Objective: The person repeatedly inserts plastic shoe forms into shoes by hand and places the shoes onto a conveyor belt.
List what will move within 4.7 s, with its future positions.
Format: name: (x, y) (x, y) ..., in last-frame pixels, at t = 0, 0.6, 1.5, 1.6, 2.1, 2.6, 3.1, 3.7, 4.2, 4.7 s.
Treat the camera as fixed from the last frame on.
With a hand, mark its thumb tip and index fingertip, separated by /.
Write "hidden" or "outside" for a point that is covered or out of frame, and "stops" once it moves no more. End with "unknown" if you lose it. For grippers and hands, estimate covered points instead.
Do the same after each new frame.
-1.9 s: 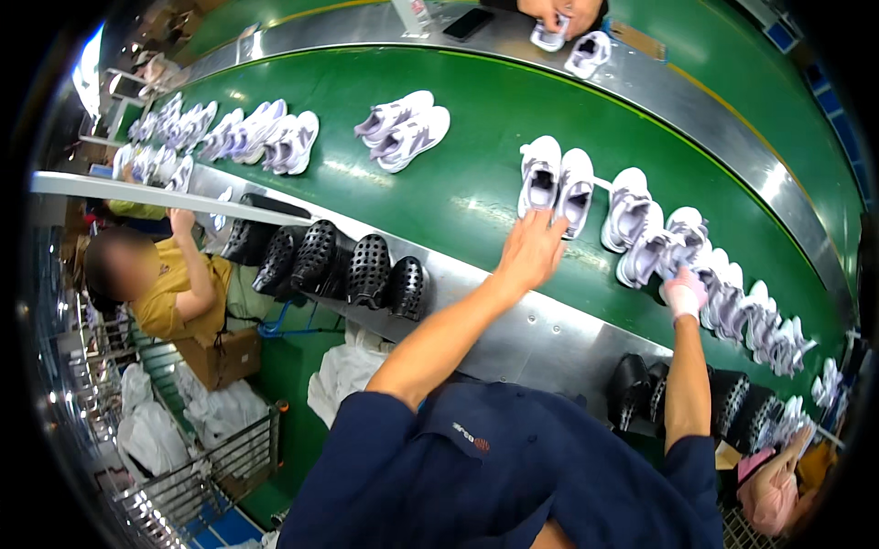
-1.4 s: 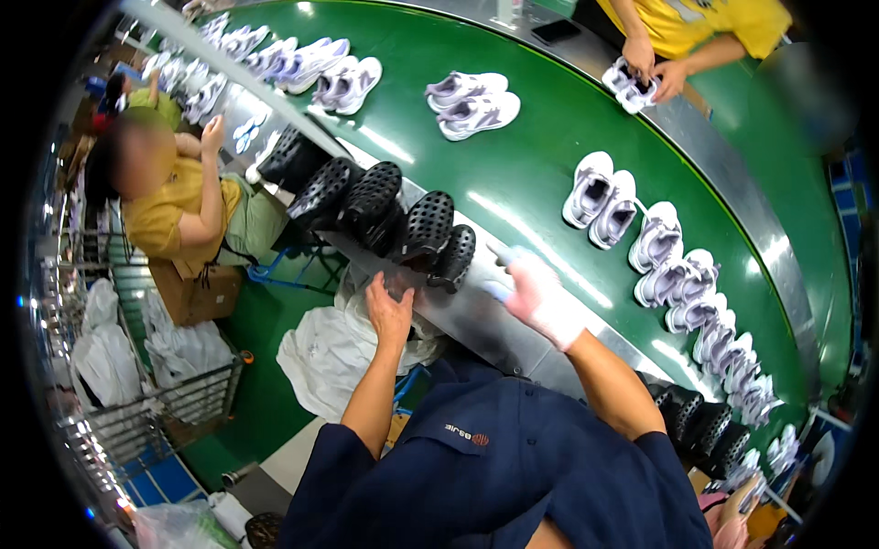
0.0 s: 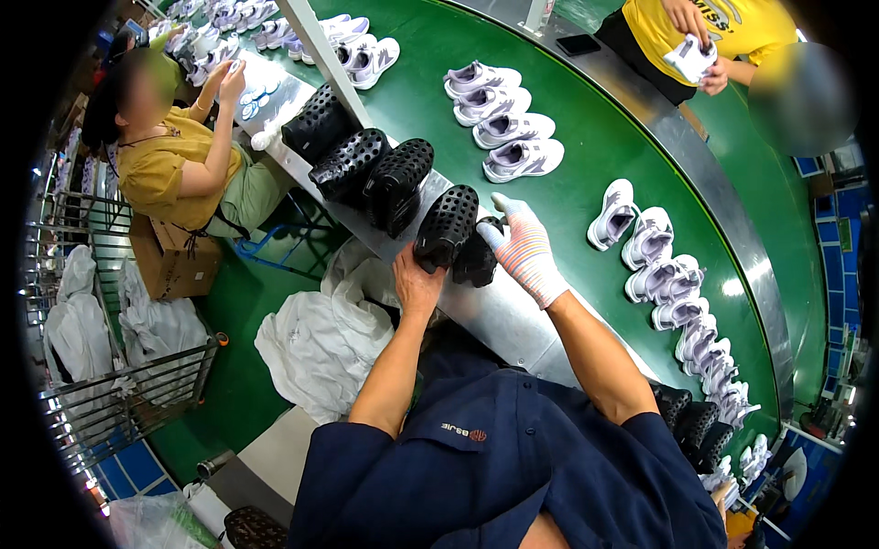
black perforated plastic shoe form: (479, 251) (479, 251) (479, 251) (479, 251) (504, 256) stops
left hand: (440, 264)/(414, 242) (441, 270)/(426, 259) (454, 275)/(414, 244) (453, 279)/(409, 247) (453, 271)/(411, 244) (450, 292)/(418, 264) (485, 314)/(479, 304) (516, 304)/(515, 288) (546, 278)/(560, 245) (609, 281)/(633, 259)
right hand: (484, 228)/(499, 194) (440, 219)/(448, 189) (502, 224)/(516, 198) (512, 234)/(528, 209) (492, 287)/(507, 262) (527, 294)/(545, 266) (549, 312)/(560, 293) (572, 354)/(580, 342) (607, 357)/(616, 351) (644, 294)/(653, 289)

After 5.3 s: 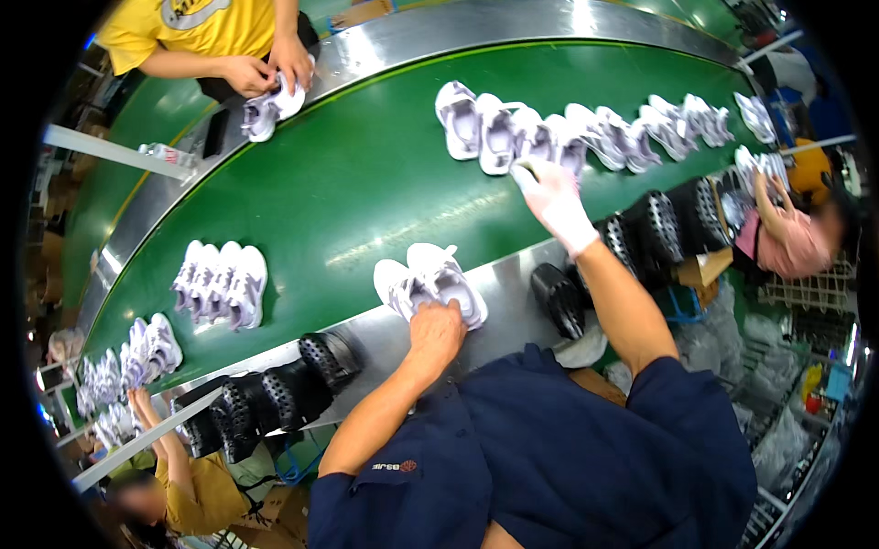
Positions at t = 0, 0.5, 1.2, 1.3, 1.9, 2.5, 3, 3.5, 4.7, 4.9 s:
white and lilac sneaker: (401, 290) (420, 314) (425, 328) stops
white and lilac sneaker: (448, 284) (462, 304) (461, 302) (461, 302) (476, 307) (486, 291) (481, 280) (478, 291) (487, 285) (487, 285)
black perforated plastic shoe form: hidden (560, 299) (515, 352) (511, 350) (492, 305) (493, 288) (490, 291) hidden hidden hidden
black perforated plastic shoe form: (327, 360) (327, 360) (327, 360) (327, 360) (327, 360) (327, 360) (327, 360) (327, 360) (432, 370) (440, 365)
left hand: (462, 324)/(449, 309) (477, 359)/(473, 339) (512, 349)/(516, 304) (510, 351)/(514, 310) (474, 288)/(471, 282) (487, 286)/(486, 264) (478, 301)/(458, 273) (451, 328)/(429, 307) (386, 375)/(390, 344) (403, 343)/(416, 341)
right hand: (521, 173)/(522, 170) (557, 335)/(586, 313) (526, 387)/(533, 371) (517, 388)/(526, 381) (503, 322)/(515, 322) (497, 306)/(506, 297) (499, 298)/(507, 291) (499, 301)/(508, 293) (428, 388)/(422, 397) (432, 401)/(443, 380)

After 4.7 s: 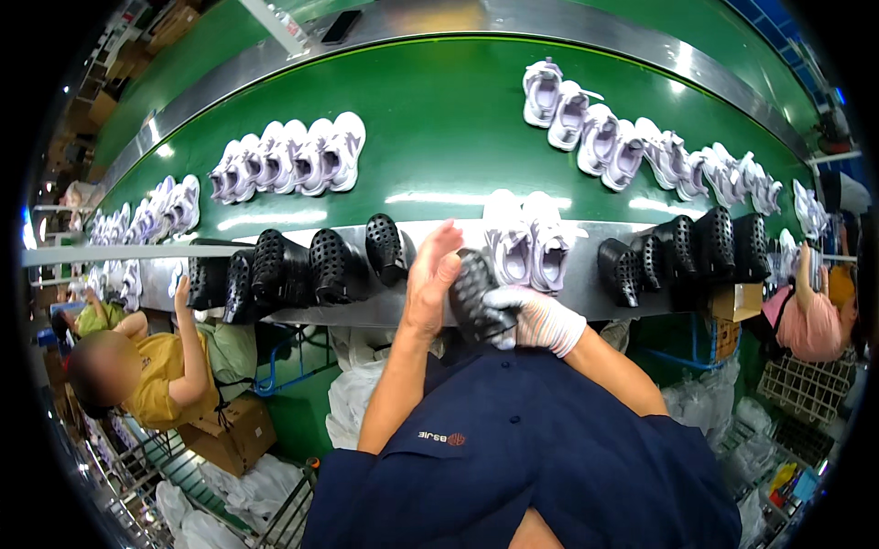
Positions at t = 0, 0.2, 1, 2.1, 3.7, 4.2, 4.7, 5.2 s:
white and lilac sneaker: (507, 239) (507, 239) (511, 226) (497, 228) (426, 103) stops
white and lilac sneaker: (541, 92) (541, 92) (541, 92) (541, 92) (520, 93) (502, 215) (508, 234) (508, 234)
white and lilac sneaker: (569, 114) (569, 114) (569, 114) (569, 114) (553, 111) (566, 206) (611, 217) (611, 217)
white and lilac sneaker: (597, 139) (597, 139) (597, 139) (597, 139) (583, 135) (571, 125) stops
white and lilac sneaker: (625, 155) (625, 155) (625, 155) (625, 155) (613, 144) (603, 147) stops
black perforated plastic shoe form: (478, 298) (485, 298) (524, 255) (504, 247) hidden hidden hidden hidden
black perforated plastic shoe form: (619, 272) (619, 272) (619, 272) (619, 272) (619, 272) (619, 272) (621, 276) (600, 283)
left hand: (458, 259)/(461, 242) (477, 242)/(484, 252) (524, 245)/(524, 238) (488, 252)/(473, 225) (542, 152)/(536, 133) (531, 274)/(525, 257) (553, 295)/(557, 276) (619, 264)/(618, 242)
right hand: (488, 294)/(475, 305) (485, 311)/(496, 301) (525, 269)/(530, 267) (505, 249)/(517, 250) (601, 159)/(610, 157) (634, 257)/(645, 250) (621, 303)/(642, 295) (608, 299)/(615, 294)

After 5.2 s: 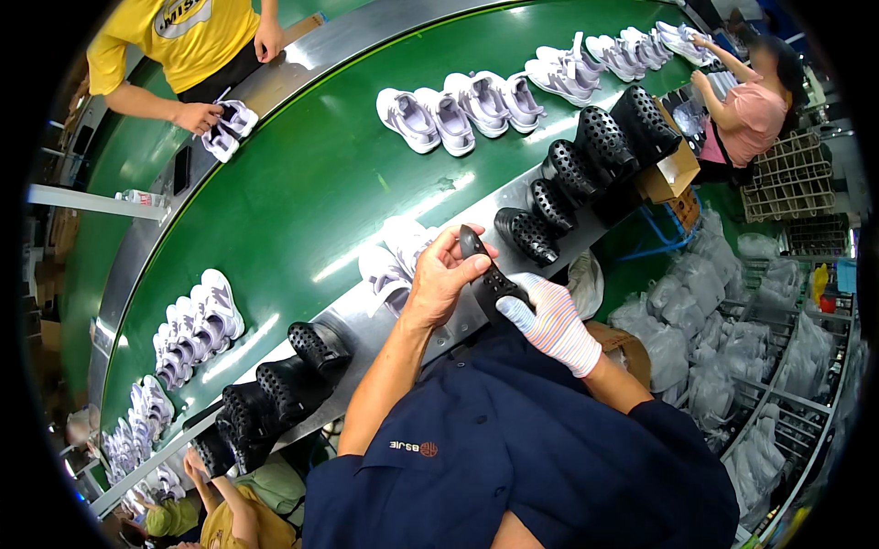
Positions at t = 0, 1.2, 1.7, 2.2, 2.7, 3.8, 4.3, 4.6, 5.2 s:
white and lilac sneaker: (386, 279) (386, 279) (386, 279) (394, 286) (394, 288) (394, 288) (387, 281) (378, 288) (373, 298)
white and lilac sneaker: (411, 244) (432, 240) (435, 236) (433, 262) stops
black perforated plastic shoe form: (490, 279) (453, 249) (458, 246) hidden hidden hidden hidden hidden hidden
black perforated plastic shoe form: (317, 349) (317, 349) (317, 349) (317, 349) (321, 339) (424, 336) (409, 285) (398, 297) (386, 306)
left hand: (486, 260)/(481, 229) (445, 240)/(451, 232) (440, 261)/(412, 239) (447, 316)/(419, 301) (337, 350)/(322, 361) (388, 307)/(388, 305) (396, 293)/(393, 269) (389, 300)/(383, 276) (383, 323)/(350, 300)
right hand: (497, 301)/(508, 285) (456, 265)/(458, 254) (462, 252)/(468, 245) (461, 274)/(467, 267) (443, 314)/(454, 308) (422, 354)/(445, 332) (422, 302)/(421, 293) (410, 313)/(406, 300) (393, 315)/(406, 305)

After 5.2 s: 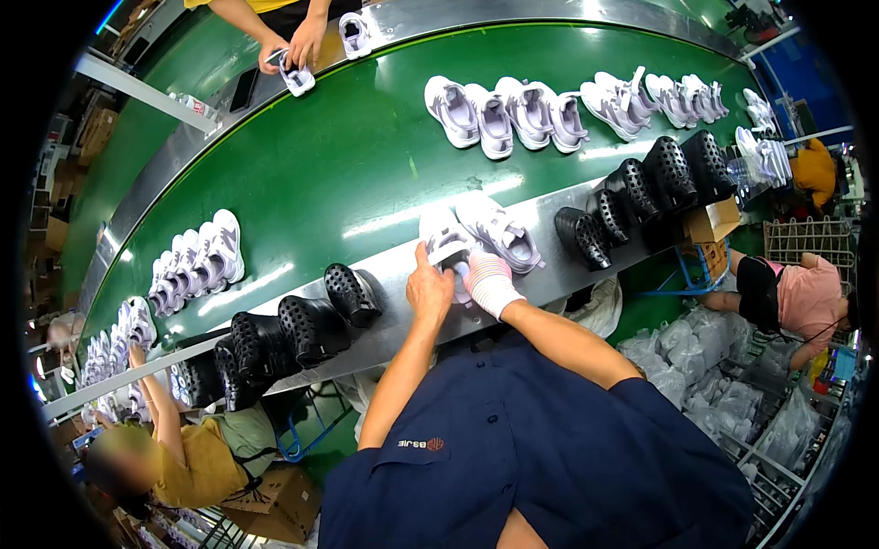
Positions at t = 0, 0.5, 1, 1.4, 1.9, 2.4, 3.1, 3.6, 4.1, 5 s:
white and lilac sneaker: (446, 247) (451, 253) (409, 240) (341, 154) (337, 164) stops
white and lilac sneaker: (499, 232) (498, 231) (446, 229) (378, 140) (371, 151) stops
white and lilac sneaker: (452, 111) (452, 111) (452, 111) (452, 111) (441, 108) (451, 224) (488, 243) stops
white and lilac sneaker: (490, 121) (490, 121) (490, 121) (490, 121) (481, 120) (486, 213) (507, 210) (507, 210) (502, 220) (509, 209)
white and lilac sneaker: (525, 113) (525, 113) (525, 113) (525, 113) (551, 86) (533, 91) stops
white and lilac sneaker: (562, 118) (562, 118) (562, 118) (558, 109) (580, 91) (569, 107) stops
black perforated plastic shoe form: (455, 258) (454, 264) (410, 248) (339, 150) (334, 161) (334, 161) (334, 161) (334, 161) (334, 161) hidden
black perforated plastic shoe form: (582, 237) (582, 237) (582, 237) (582, 237) (582, 237) (582, 237) (571, 263) (541, 266) (511, 232) (514, 227)
left hand: (448, 272)/(423, 244) (463, 306)/(450, 277) (456, 273)/(441, 265) (415, 180)/(409, 147) (489, 163)/(479, 148) (493, 272)/(486, 252) (568, 272)/(544, 221) (531, 251)/(513, 214) (490, 220)/(486, 218) (502, 230)/(483, 195)
right hand: (460, 267)/(472, 263) (523, 249)/(534, 234) (502, 251)/(504, 244) (541, 157)/(548, 129) (569, 115)/(576, 114) (605, 236)/(618, 221) (587, 291)/(600, 272) (548, 283)/(557, 290) (529, 246)/(543, 251) (521, 229)/(527, 226)

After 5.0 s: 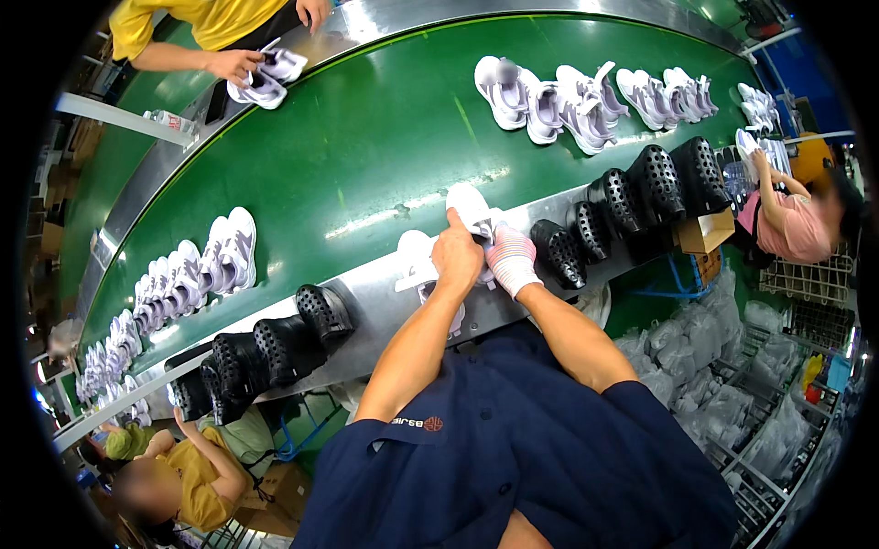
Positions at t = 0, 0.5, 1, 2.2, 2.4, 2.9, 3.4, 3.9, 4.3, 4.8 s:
white and lilac sneaker: (423, 272) (424, 277) (432, 273) (432, 257) (431, 255) (413, 255) (420, 251) (429, 260) (391, 261) (358, 129)
white and lilac sneaker: (474, 225) (472, 254) (482, 250) (482, 250) (482, 250) (482, 250) (482, 250) (482, 250) (431, 255) (391, 114)
black perforated plastic shoe form: (323, 314) (323, 314) (320, 309) (464, 304) (458, 282) (430, 270) (423, 269) (429, 278) (398, 280) hidden
left hand: (469, 245)/(449, 208) (441, 305)/(425, 292) (336, 324)/(315, 330) (437, 272)/(421, 261) (442, 276)/(440, 265) (424, 261)/(423, 249) (417, 279)/(402, 263) (440, 319)/(440, 291) (441, 300)/(431, 286) (376, 166)/(368, 136)
right hand: (490, 242)/(497, 238) (495, 264)/(493, 249) (463, 302)/(478, 298) (474, 319)/(494, 316) (466, 296)/(475, 289) (431, 280)/(438, 267) (432, 275)/(444, 273) (516, 299)/(529, 274) (470, 277)/(472, 266) (571, 127)/(580, 119)

